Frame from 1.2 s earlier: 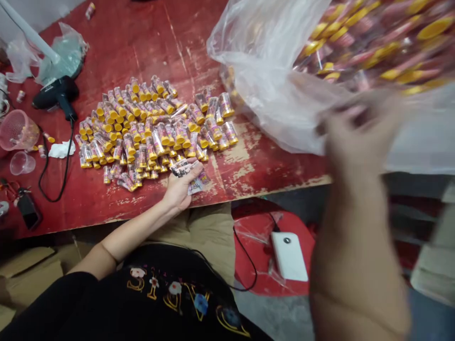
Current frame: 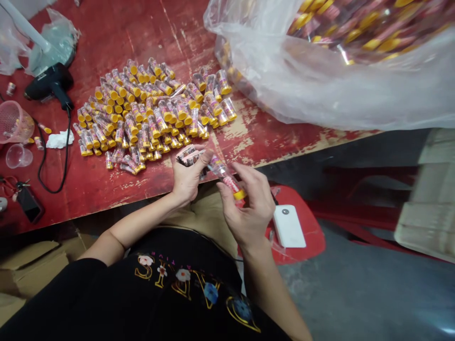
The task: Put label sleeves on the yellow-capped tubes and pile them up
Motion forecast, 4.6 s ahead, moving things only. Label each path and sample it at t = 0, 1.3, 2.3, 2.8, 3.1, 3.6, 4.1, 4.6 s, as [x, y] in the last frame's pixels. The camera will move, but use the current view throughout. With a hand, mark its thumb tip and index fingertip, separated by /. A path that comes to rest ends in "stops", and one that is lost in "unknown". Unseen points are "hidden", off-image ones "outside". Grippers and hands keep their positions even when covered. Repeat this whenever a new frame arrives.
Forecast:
stack of printed label sleeves: [193, 158] [207, 167] [200, 159] [202, 155] [196, 158] [200, 164] [204, 167] [209, 166]
yellow-capped tube: [230, 182] [230, 169] hidden hidden hidden hidden hidden hidden
yellow-capped tube: hidden hidden hidden [250, 168] [254, 169] [233, 177] [229, 175] [234, 174]
left hand: [214, 147]/[203, 150] [243, 178]/[228, 152] [211, 145]/[205, 146] [222, 142]/[208, 143] [210, 141]/[198, 145] [217, 148]/[206, 150] [231, 155]/[218, 152] [237, 155]/[225, 156]
right hand: [220, 185]/[227, 165] [234, 180]/[242, 174] unknown

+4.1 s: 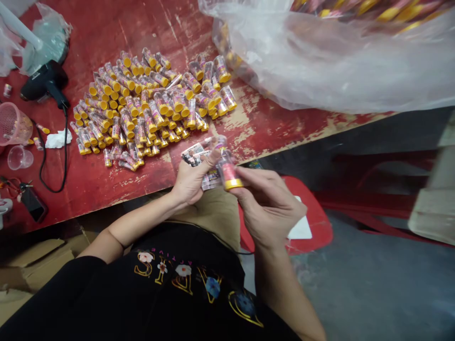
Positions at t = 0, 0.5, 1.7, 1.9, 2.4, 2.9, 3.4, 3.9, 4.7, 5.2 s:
stack of printed label sleeves: [201, 161] [206, 159] [206, 147] [204, 144] [192, 147] [219, 135] [234, 145] [209, 154] [214, 164] [214, 166]
yellow-capped tube: [227, 168] [233, 166] [222, 136] [220, 132] hidden hidden hidden hidden hidden hidden
yellow-capped tube: hidden hidden hidden hidden hidden [373, 48] [277, 154] [293, 176] [243, 172] [238, 166]
left hand: [228, 146]/[216, 144] [234, 147]/[223, 148] [236, 139]/[220, 140] [232, 132]/[219, 133] [205, 136]/[202, 131] [240, 121]/[226, 121] [251, 131]/[238, 129] [235, 133]/[220, 137] [240, 153]/[227, 156] [250, 167]/[232, 161]
right hand: [233, 186]/[242, 167] [242, 185]/[246, 170] [227, 145]/[232, 139] [228, 138]/[232, 133] [347, 12]/[334, 5] [321, 55]/[313, 61] [255, 134]/[249, 143] [313, 177]/[306, 157] [240, 192]/[257, 176] [243, 177]/[250, 170]

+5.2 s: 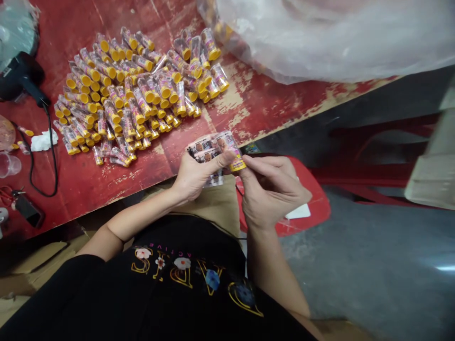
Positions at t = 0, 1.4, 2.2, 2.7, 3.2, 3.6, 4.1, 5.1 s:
stack of printed label sleeves: [206, 155] [184, 130] [190, 134] [196, 145] [198, 151] [201, 155] [204, 156] [192, 118]
yellow-capped tube: hidden [277, 67] [249, 137] [283, 152] [244, 153] [228, 151] [226, 145] hidden
left hand: [243, 153]/[225, 148] [209, 101]/[190, 118] [225, 114]/[204, 128] [211, 117]/[204, 133] [215, 126]/[214, 140] [232, 141]/[221, 150] [240, 146]/[223, 152] [215, 93]/[199, 115]
right hand: [237, 164]/[245, 156] [249, 55]/[263, 69] [225, 123]/[224, 129] [317, 158]/[288, 130] [248, 169]/[258, 147] [232, 176]/[245, 149] [232, 156]/[239, 146] outside

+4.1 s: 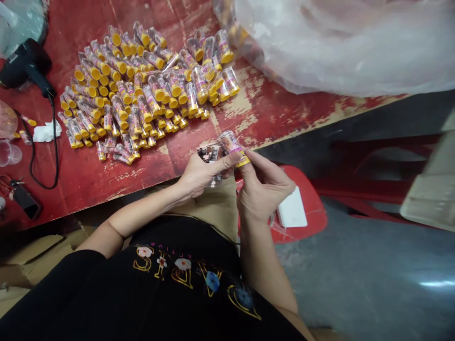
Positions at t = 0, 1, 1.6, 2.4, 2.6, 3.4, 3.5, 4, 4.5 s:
stack of printed label sleeves: [211, 159] [202, 120] [193, 143] [202, 154] [197, 149] [200, 161] [200, 160] [190, 151] [200, 164]
yellow-capped tube: hidden hidden [243, 144] [248, 165] [250, 167] [245, 171] [239, 176] [238, 185] [250, 171]
left hand: [249, 152]/[229, 157] [228, 97]/[209, 118] [213, 123]/[200, 129] [223, 136]/[214, 131] [206, 129]/[200, 129] [219, 137]/[206, 145] [216, 138]/[204, 140] [197, 133]/[189, 132] [212, 141]/[205, 144]
right hand: [239, 161]/[247, 152] outside [225, 130]/[228, 127] [228, 156]/[231, 157] [251, 156]/[245, 143] [249, 180]/[259, 171] [248, 185]/[257, 176] [240, 167]/[236, 169] [254, 170]/[262, 168]

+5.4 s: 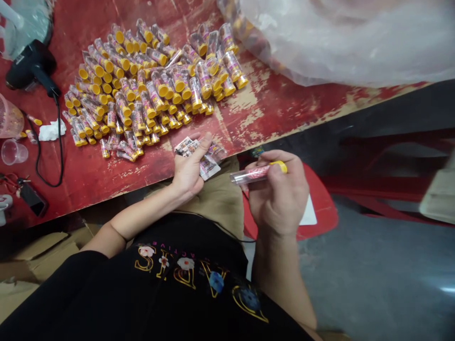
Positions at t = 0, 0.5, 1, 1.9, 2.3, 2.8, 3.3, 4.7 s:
stack of printed label sleeves: [200, 155] [202, 158] [206, 159] [210, 164] [208, 165] [207, 165] [208, 167] [212, 170]
yellow-capped tube: [259, 172] [254, 176] [250, 170] [248, 193] [245, 191] [250, 188] [255, 179] [235, 165]
left hand: [214, 131]/[203, 132] [219, 141]/[204, 138] [229, 151]/[212, 140] [229, 154]/[218, 146] [224, 150]/[215, 141] [215, 146]/[210, 143] [224, 152]/[220, 146] [228, 151]/[221, 146]
right hand: [270, 166]/[263, 160] [252, 175]/[261, 170] [257, 180]/[267, 162] [232, 174]/[230, 169] [238, 171]/[234, 173] [263, 169]/[253, 173] [255, 184]/[265, 167] [240, 175]/[246, 166]

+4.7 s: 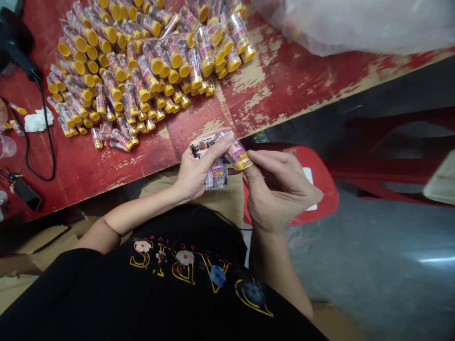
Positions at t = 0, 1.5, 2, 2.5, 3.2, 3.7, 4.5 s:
stack of printed label sleeves: [211, 159] [192, 113] [181, 123] [191, 135] [191, 137] [191, 138] [200, 144]
yellow-capped tube: hidden [259, 79] [244, 112] [265, 130] [255, 140] [261, 145] [228, 145]
left hand: [230, 137]/[222, 131] [213, 88]/[199, 88] [191, 97]/[182, 103] [211, 105]/[197, 112] [211, 114]/[197, 116] [203, 111]/[195, 111] [224, 121]/[210, 125]
right hand: [243, 163]/[251, 153] [235, 78]/[248, 71] [248, 96]/[232, 105] [277, 135]/[291, 112] [258, 144]/[266, 132] [271, 153]/[280, 136] [235, 173]/[251, 146]

